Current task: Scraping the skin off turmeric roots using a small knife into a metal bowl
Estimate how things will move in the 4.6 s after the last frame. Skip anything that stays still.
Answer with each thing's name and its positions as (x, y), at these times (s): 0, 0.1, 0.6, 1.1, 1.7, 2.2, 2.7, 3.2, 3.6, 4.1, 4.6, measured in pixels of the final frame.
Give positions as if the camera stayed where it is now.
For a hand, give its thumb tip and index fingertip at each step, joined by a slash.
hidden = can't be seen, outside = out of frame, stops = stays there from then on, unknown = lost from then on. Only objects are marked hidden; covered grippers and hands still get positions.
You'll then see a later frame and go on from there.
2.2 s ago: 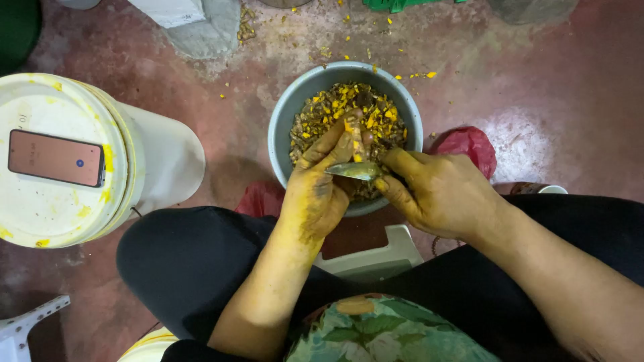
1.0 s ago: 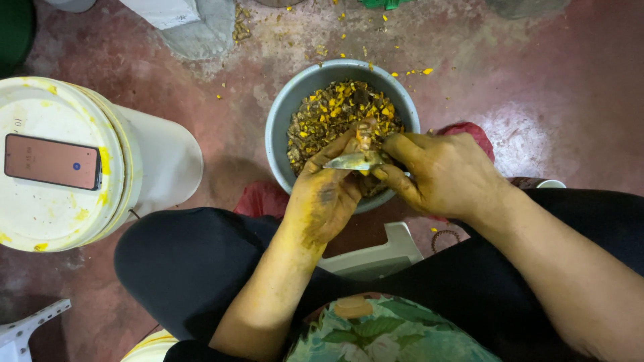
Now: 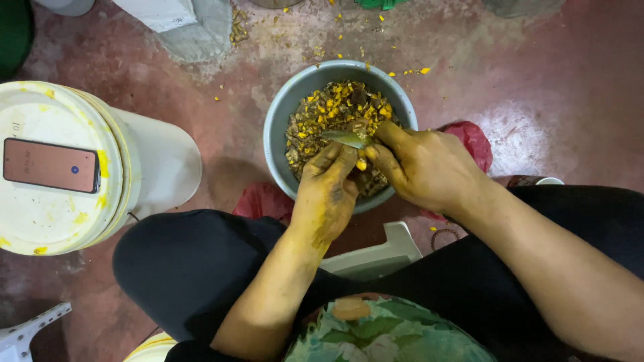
small paring knife: (354, 141) (353, 140) (378, 117) (374, 143) (392, 139) (384, 125) (375, 143) (380, 156) (382, 164) (380, 169) (375, 146)
slender turmeric root: (360, 149) (359, 152) (360, 146) (366, 149) (375, 131) (380, 149) (366, 151) (370, 155) (370, 157) (373, 159) (378, 162)
left hand: (361, 132)/(366, 132) (365, 131)/(371, 130) (362, 145)/(362, 133) (365, 151)/(376, 146) (368, 142)/(382, 132) (380, 154)/(387, 142) (365, 157)/(364, 148) (363, 164)/(359, 158) (362, 170)/(359, 158) (362, 169)/(358, 159) (370, 171)/(367, 161)
right hand: (374, 152)/(377, 140) (370, 151)/(376, 144) (396, 129)/(392, 121) (394, 163)/(374, 118) (412, 152)/(392, 108) (402, 145)/(385, 121) (398, 161)/(369, 121) (410, 175)/(369, 132) (412, 179)/(369, 131) (411, 185)/(374, 136) (409, 165)/(368, 135)

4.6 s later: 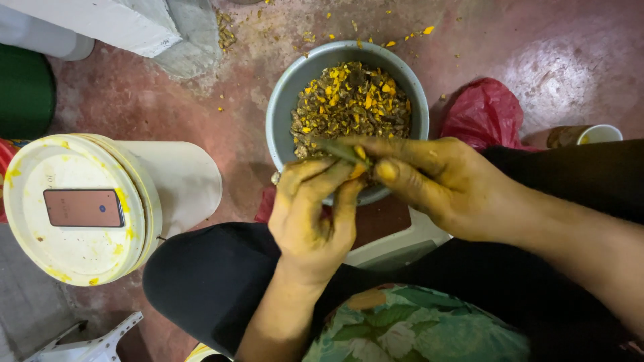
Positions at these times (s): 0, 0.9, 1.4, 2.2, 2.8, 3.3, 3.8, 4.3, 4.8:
small paring knife: (346, 154) (344, 178) (350, 140) (342, 150) (344, 158) (347, 148) (344, 150) (402, 140) (408, 154)
slender turmeric root: (357, 167) (326, 143) (354, 163) (346, 146) (330, 143) (323, 139) (338, 152) (346, 145) hidden
left hand: (351, 177)/(343, 170) (315, 147)/(319, 109) (342, 159)/(344, 124) (339, 155)/(333, 118) (320, 154)/(321, 117) (313, 145)/(317, 111) (330, 162)/(338, 126) (343, 149)/(339, 128) unknown
right hand: (382, 172)/(340, 140) (370, 191)/(347, 122) (376, 160)/(357, 102) (366, 161)/(347, 106) (365, 173)/(343, 117) (371, 164)/(359, 120) (365, 161)/(385, 144) (404, 154)/(424, 136) (414, 169)/(436, 160)

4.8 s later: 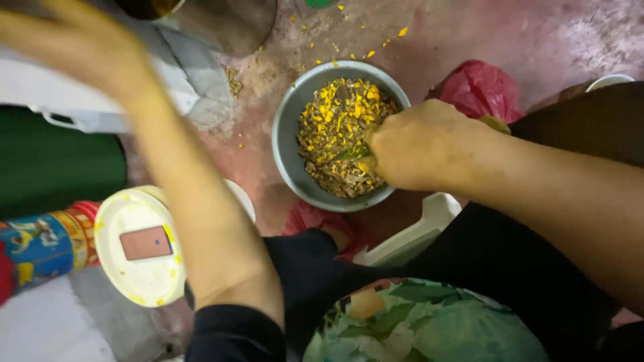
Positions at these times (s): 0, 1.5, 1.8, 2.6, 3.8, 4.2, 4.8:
small paring knife: (357, 153) (333, 129) (319, 118) (316, 143) (321, 176) (309, 176) (298, 167)
knobby turmeric root: hidden hidden hidden (293, 160) (277, 173) (272, 171) (281, 159)
right hand: (361, 165)/(387, 153) (365, 138)/(357, 127) (352, 122)/(337, 113) (341, 154)/(334, 139) (345, 187)/(344, 180) (332, 191)/(332, 177) (301, 177)/(295, 140)

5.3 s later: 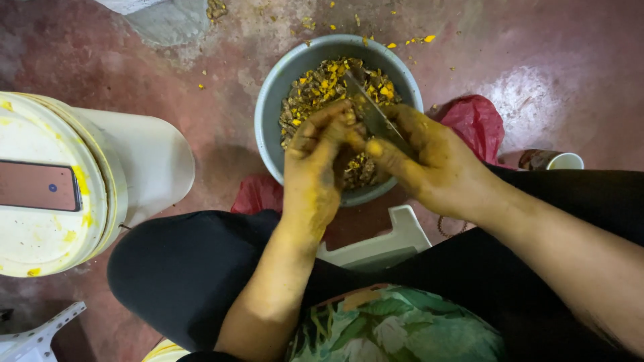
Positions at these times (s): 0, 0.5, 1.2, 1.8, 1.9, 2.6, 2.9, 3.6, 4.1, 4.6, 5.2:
small paring knife: (376, 121) (365, 131) (370, 153) (371, 154) (366, 154) (372, 157) (369, 174) (377, 165) (391, 139) (386, 152) (372, 150)
knobby turmeric root: (354, 126) (365, 147) (368, 171) (363, 169) (364, 170) (369, 168) (369, 159) (372, 159) (373, 151) (368, 156) (366, 162)
left hand: (345, 123)/(345, 106) (348, 133)/(364, 113) (360, 154)/(373, 137) (354, 144)/(363, 138) (356, 145)/(361, 141) (358, 143)/(362, 138) (359, 139)/(362, 139) (359, 149)/(368, 128) (352, 148)/(365, 118) (352, 146)/(359, 122) (354, 142)/(362, 131)
right hand: (373, 146)/(367, 119) (356, 179)/(387, 130) (367, 203)/(388, 148) (357, 202)/(400, 154) (360, 199)/(391, 147) (357, 197)/(399, 151) (362, 189)/(405, 164) (367, 188)/(404, 156) (377, 171)/(406, 146) (380, 167)/(417, 156) (364, 187)/(401, 151)

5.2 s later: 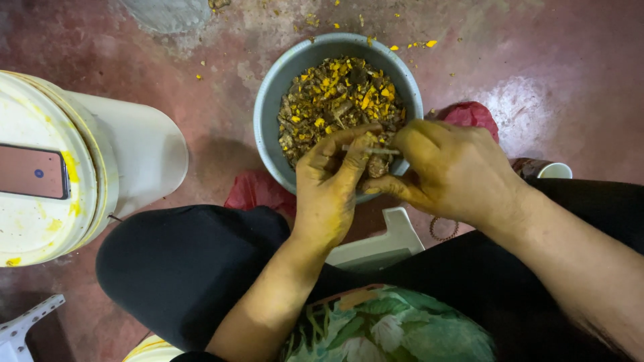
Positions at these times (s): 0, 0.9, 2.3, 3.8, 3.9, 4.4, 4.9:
small paring knife: (380, 151) (380, 162) (384, 150) (377, 183) (376, 187) (383, 158) (383, 176)
knobby turmeric root: (375, 162) (368, 149) (375, 154) (374, 161) (375, 163) (382, 170) (376, 159)
left hand: (366, 141)/(372, 131) (351, 133)/(362, 128) (360, 140)/(367, 134) (367, 151)/(377, 132) (369, 151)/(378, 132) (372, 151)/(379, 133) (365, 142)/(372, 127)
right hand: (371, 187)/(409, 153) (362, 207)/(393, 156) (367, 191)/(409, 157) (369, 200)/(409, 174) (368, 199)/(409, 179) (367, 208)/(405, 153) (375, 189)/(416, 171)

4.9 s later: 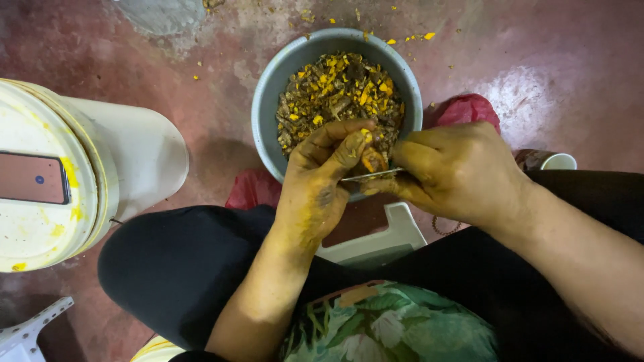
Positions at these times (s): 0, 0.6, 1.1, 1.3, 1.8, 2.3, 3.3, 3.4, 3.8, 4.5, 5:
small paring knife: (379, 174) (382, 159) (378, 175) (390, 165) (382, 169) (381, 170) (392, 155) (384, 161) (383, 174) (383, 159) (387, 139)
knobby turmeric root: (371, 157) (374, 159) (373, 168) (373, 171) (371, 167) (368, 160) (372, 159) (375, 159) (374, 158) (375, 157) (382, 155)
left hand: (360, 140)/(367, 124) (355, 138)/(357, 141) (363, 145)/(371, 141) (361, 145)/(367, 144) (362, 145)/(371, 137) (352, 140)/(364, 130) (355, 145)/(358, 127) (359, 144)/(365, 128) (360, 141)/(359, 139) (357, 141)/(358, 148) (358, 142)/(359, 139)
right hand: (371, 187)/(413, 168) (361, 210)/(399, 151) (368, 201)/(412, 169) (369, 208)/(420, 163) (368, 203)/(390, 147) (372, 191)/(415, 165) (371, 190)/(404, 144) (368, 189)/(399, 148) (375, 176)/(413, 160) (377, 173)/(415, 161) (374, 174)/(413, 139)

